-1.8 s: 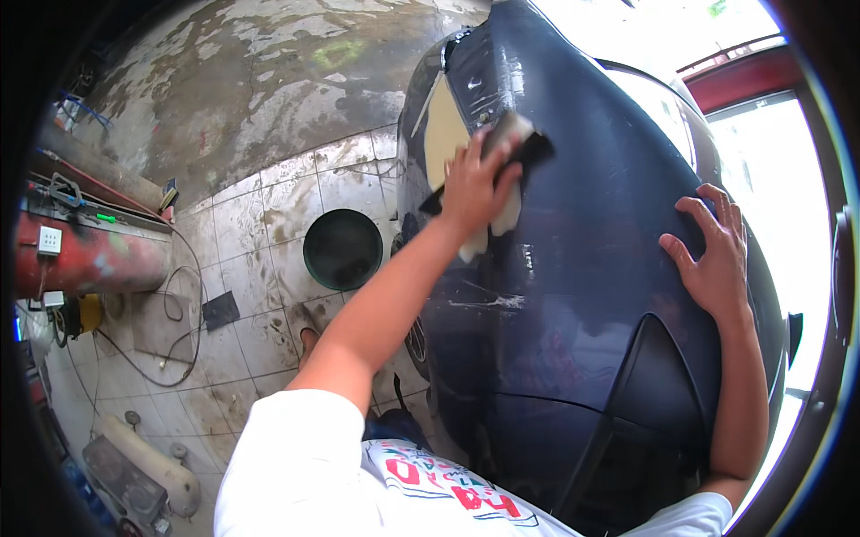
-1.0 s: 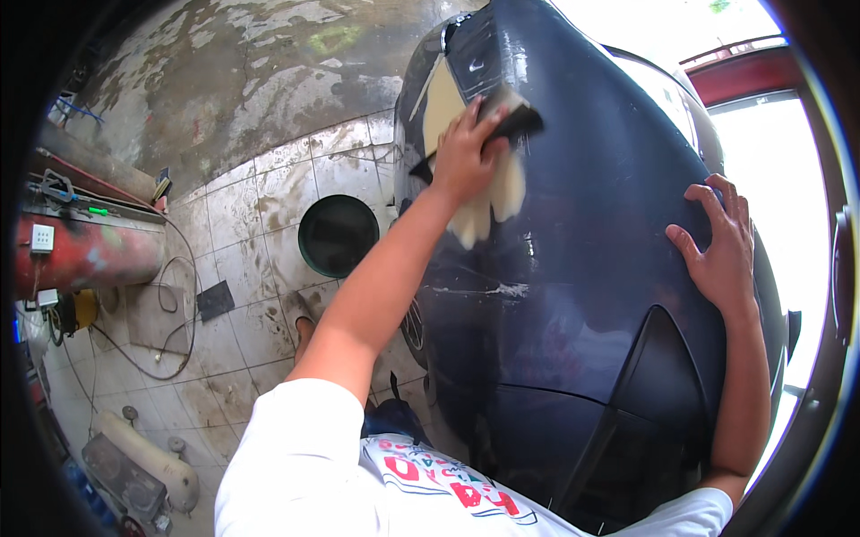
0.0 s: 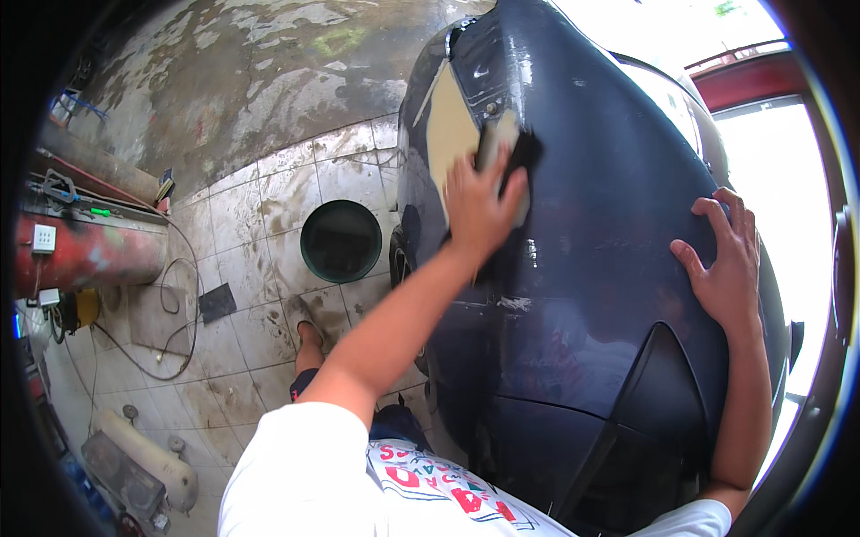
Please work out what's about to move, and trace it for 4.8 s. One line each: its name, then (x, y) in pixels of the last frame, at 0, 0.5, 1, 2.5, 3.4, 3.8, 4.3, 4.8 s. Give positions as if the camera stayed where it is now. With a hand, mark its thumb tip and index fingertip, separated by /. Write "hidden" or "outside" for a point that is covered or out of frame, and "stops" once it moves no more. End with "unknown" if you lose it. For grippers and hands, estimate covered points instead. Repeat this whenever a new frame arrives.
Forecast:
sanding block wrapped in black sandpaper: (499, 175) (494, 127) (492, 156) (489, 136) (503, 180) (504, 201) (494, 146) (490, 146)
left hand: (520, 179)/(502, 147) (515, 125)/(496, 103) (514, 135)/(499, 108) (511, 119)/(496, 96) (515, 187)/(514, 154) (525, 205)/(538, 163) (511, 156)/(497, 126) (520, 133)/(490, 109)

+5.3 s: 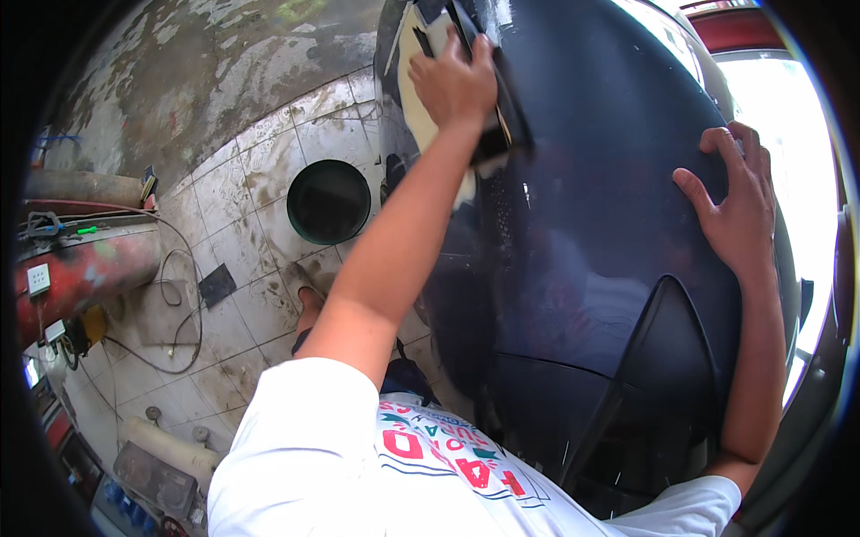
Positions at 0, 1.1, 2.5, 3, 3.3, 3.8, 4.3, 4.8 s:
sanding block wrapped in black sandpaper: (470, 78) (462, 94) (466, 76) (485, 133) (499, 137) (488, 152) (472, 69) (481, 184)
left hand: (490, 49)/(453, 38) (493, 80)/(461, 61) (507, 73)/(474, 49) (523, 117)/(492, 83) (531, 115)/(498, 85) (520, 145)/(501, 107) (500, 91)/(483, 56) (505, 170)/(500, 127)
right hand: (683, 170)/(713, 147) (691, 155)/(715, 138) (688, 152)/(715, 129) (694, 154)/(717, 126) (684, 156)/(712, 129) (685, 155)/(712, 127) (684, 152)/(709, 126) (683, 156)/(712, 134)

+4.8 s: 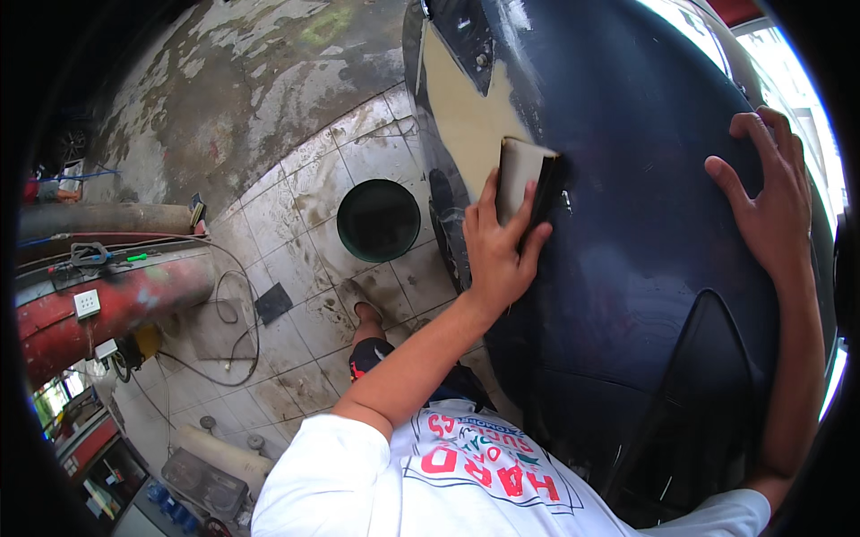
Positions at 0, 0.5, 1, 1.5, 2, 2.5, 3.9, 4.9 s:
sanding block wrapped in black sandpaper: (520, 204) (529, 166) (390, 110) (358, 253) (402, 244) (393, 225) (384, 213) (401, 243)
left hand: (543, 188)/(533, 144) (563, 158)/(533, 120) (377, 72)/(385, 65) (356, 223)/(355, 214) (386, 213)/(385, 214) (386, 210)/(390, 205) (386, 213)/(393, 201) (381, 261)/(396, 223)
right hand: (718, 158)/(745, 129) (722, 158)/(746, 128) (706, 81)/(729, 74) (352, 226)/(385, 228) (405, 231)/(407, 230) (403, 225)/(406, 216) (380, 216)/(385, 205) (407, 249)/(404, 236)

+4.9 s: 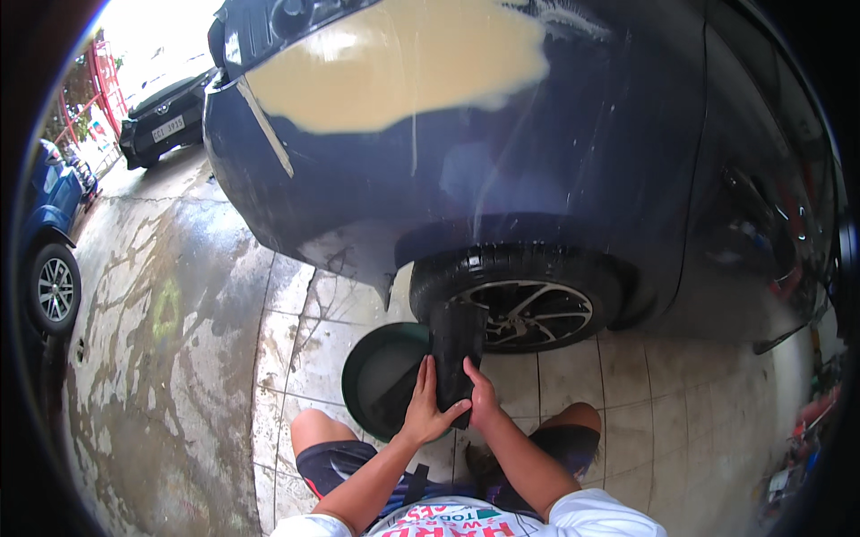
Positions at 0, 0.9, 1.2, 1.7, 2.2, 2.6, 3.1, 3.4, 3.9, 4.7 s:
sanding block wrapped in black sandpaper: (456, 362) (482, 369) (476, 365) (459, 373) (482, 358) (474, 378) (489, 388) (483, 389) (476, 385) (468, 362)
left hand: (467, 403)/(425, 355) (447, 411)/(445, 420) (458, 155)/(452, 172) (543, 8)/outside (426, 373)/(434, 366) (411, 423)/(407, 421) (406, 428)/(401, 425) (402, 432)/(396, 429) (397, 433)/(391, 430) outside
right hand: (469, 357)/(446, 358) (477, 361)/(477, 351) (470, 357)/(465, 350) (445, 372)/(445, 358) (477, 345)/(474, 339) (468, 369)/(466, 356) (481, 385)/(481, 367) (476, 388)/(474, 368) (469, 381)/(467, 364) (457, 360)/(454, 342)

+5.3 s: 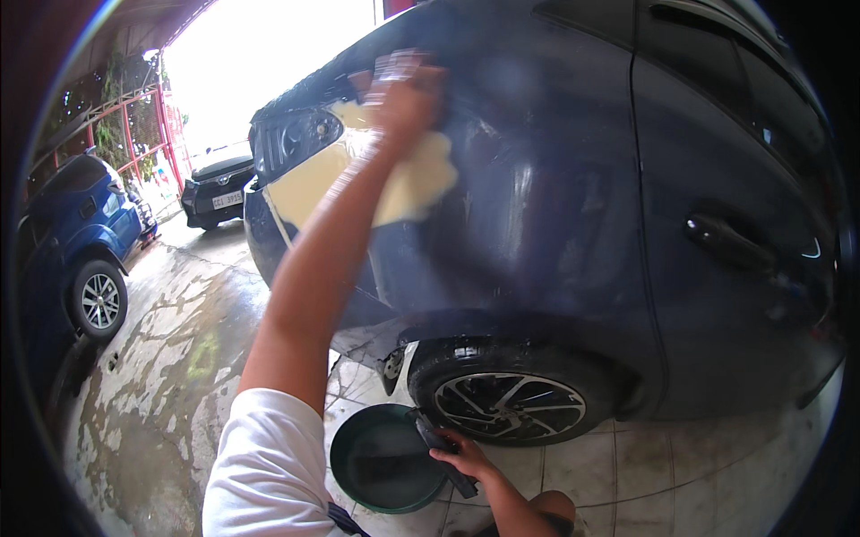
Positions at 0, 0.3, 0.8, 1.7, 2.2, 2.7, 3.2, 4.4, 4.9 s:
sanding block wrapped in black sandpaper: (445, 455) (434, 452) (426, 462) (423, 470) (426, 474) (423, 479) (433, 470) (377, 107) (383, 111)
small white soap piece: hidden hidden hidden hidden hidden hidden (498, 348) (370, 454) (391, 441)
left hand: (433, 76)/(425, 63) (363, 72)/(360, 65) (404, 96)/(398, 85) (376, 91)/(377, 78) (408, 79)/(404, 63) (436, 86)/(437, 67) (489, 351)/(494, 334) (369, 457)/(367, 449) (393, 446)/(396, 438)
right hand: (430, 452)/(435, 431) (418, 457)/(428, 435) (409, 471)/(421, 446) (406, 481)/(418, 459) (407, 487)/(414, 473) (406, 487)/(407, 484) (419, 492)/(414, 488) (385, 124)/(368, 105) (399, 121)/(384, 102)

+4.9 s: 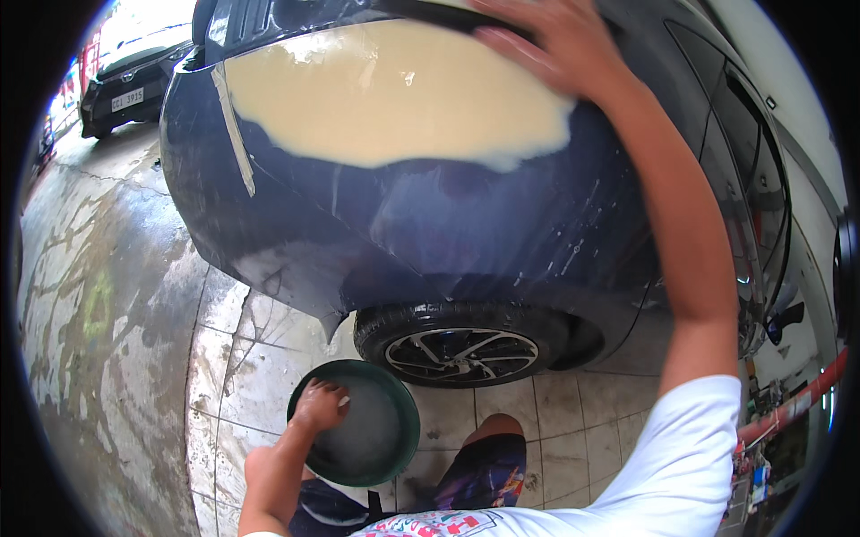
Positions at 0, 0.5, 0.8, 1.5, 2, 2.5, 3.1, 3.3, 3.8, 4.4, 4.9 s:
sanding block wrapped in black sandpaper: (484, 13) outside (476, 0) (491, 3) (514, 20) (515, 18) (522, 27) (524, 31) (570, 39) (590, 44) (601, 49)
small white soap piece: (343, 400) (329, 406) (361, 399) hidden hidden hidden hidden hidden hidden hidden hidden
left hand: (346, 406)/(346, 395) (330, 411)/(329, 401) (358, 406)/(358, 395) (362, 417)/(360, 414) (361, 414)/(354, 415) (367, 410)/(359, 409) (354, 408)/(347, 409) stops
right hand: (503, 37)/(488, 4) (480, 22)/outside outside (498, 23)/outside (521, 40)/(503, 2) (521, 39)/outside outside (527, 46)/(539, 1) (551, 43)/(566, 6) (558, 43)/(572, 7) (554, 51)/(566, 12)

